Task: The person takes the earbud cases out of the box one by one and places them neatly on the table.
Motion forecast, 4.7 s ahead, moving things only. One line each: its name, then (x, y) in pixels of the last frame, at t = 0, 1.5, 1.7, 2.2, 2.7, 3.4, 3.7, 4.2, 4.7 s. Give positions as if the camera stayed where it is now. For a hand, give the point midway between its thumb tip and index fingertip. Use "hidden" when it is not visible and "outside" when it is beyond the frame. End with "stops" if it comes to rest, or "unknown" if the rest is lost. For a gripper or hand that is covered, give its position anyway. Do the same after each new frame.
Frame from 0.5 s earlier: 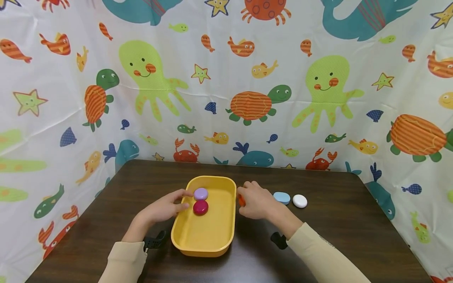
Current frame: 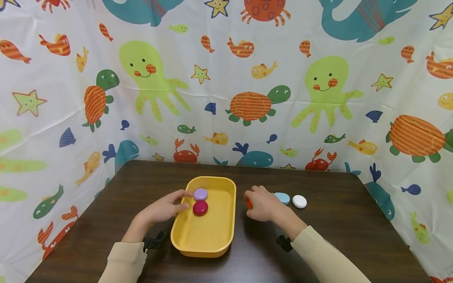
orange earbud case: (249, 204) (251, 214) (251, 214) (255, 216) (259, 215) (266, 216) stops
right hand: (232, 204) (235, 214) (236, 214) (239, 215) (244, 214) (246, 205) (241, 199) (225, 197) (212, 198)

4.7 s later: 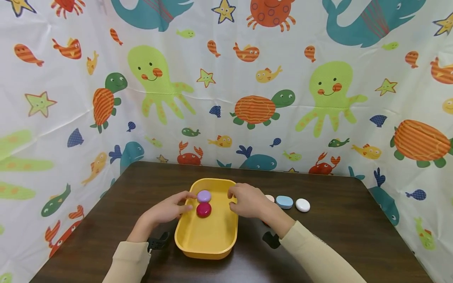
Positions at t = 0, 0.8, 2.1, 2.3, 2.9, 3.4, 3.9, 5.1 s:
magenta earbud case: (204, 210) (204, 210) (202, 210) (201, 210) (202, 214) (205, 219) (206, 221) (211, 209)
right hand: (216, 200) (202, 203) (191, 212) (190, 212) (188, 217) (191, 221) (192, 224) (196, 212)

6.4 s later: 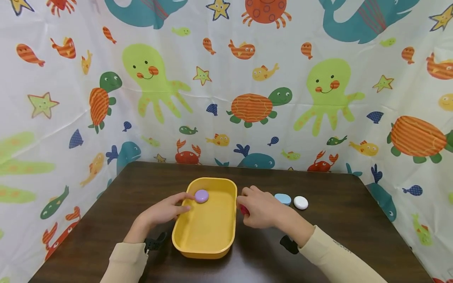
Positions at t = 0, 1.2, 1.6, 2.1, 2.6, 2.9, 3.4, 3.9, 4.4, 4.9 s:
magenta earbud case: (243, 210) (277, 207) (280, 213) (281, 215) (284, 218) stops
right hand: (229, 213) (262, 209) (265, 215) (265, 215) (262, 207) (257, 202) (245, 198) (234, 195) (221, 192) (212, 190)

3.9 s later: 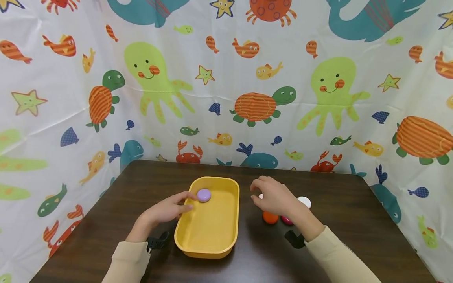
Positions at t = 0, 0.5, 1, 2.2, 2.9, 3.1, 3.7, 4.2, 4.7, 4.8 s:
right hand: (237, 195) (224, 192) (215, 190) (197, 192) (188, 195) (187, 197) (187, 204) (187, 204) (188, 206) (189, 208)

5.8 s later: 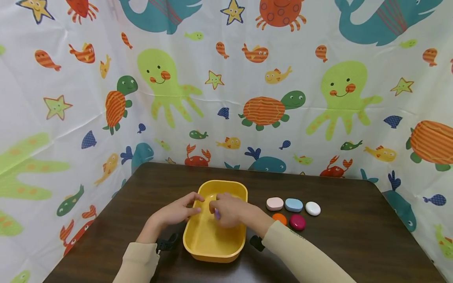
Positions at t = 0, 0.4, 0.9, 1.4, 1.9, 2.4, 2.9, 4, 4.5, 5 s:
lavender earbud case: (217, 215) (221, 212) (231, 208) (242, 209) (256, 207) (271, 206) (289, 206) (311, 215) (313, 221) (314, 223)
right hand: (201, 216) (205, 214) (214, 211) (225, 210) (238, 208) (253, 209) (271, 207) (293, 216) (294, 221) (295, 224)

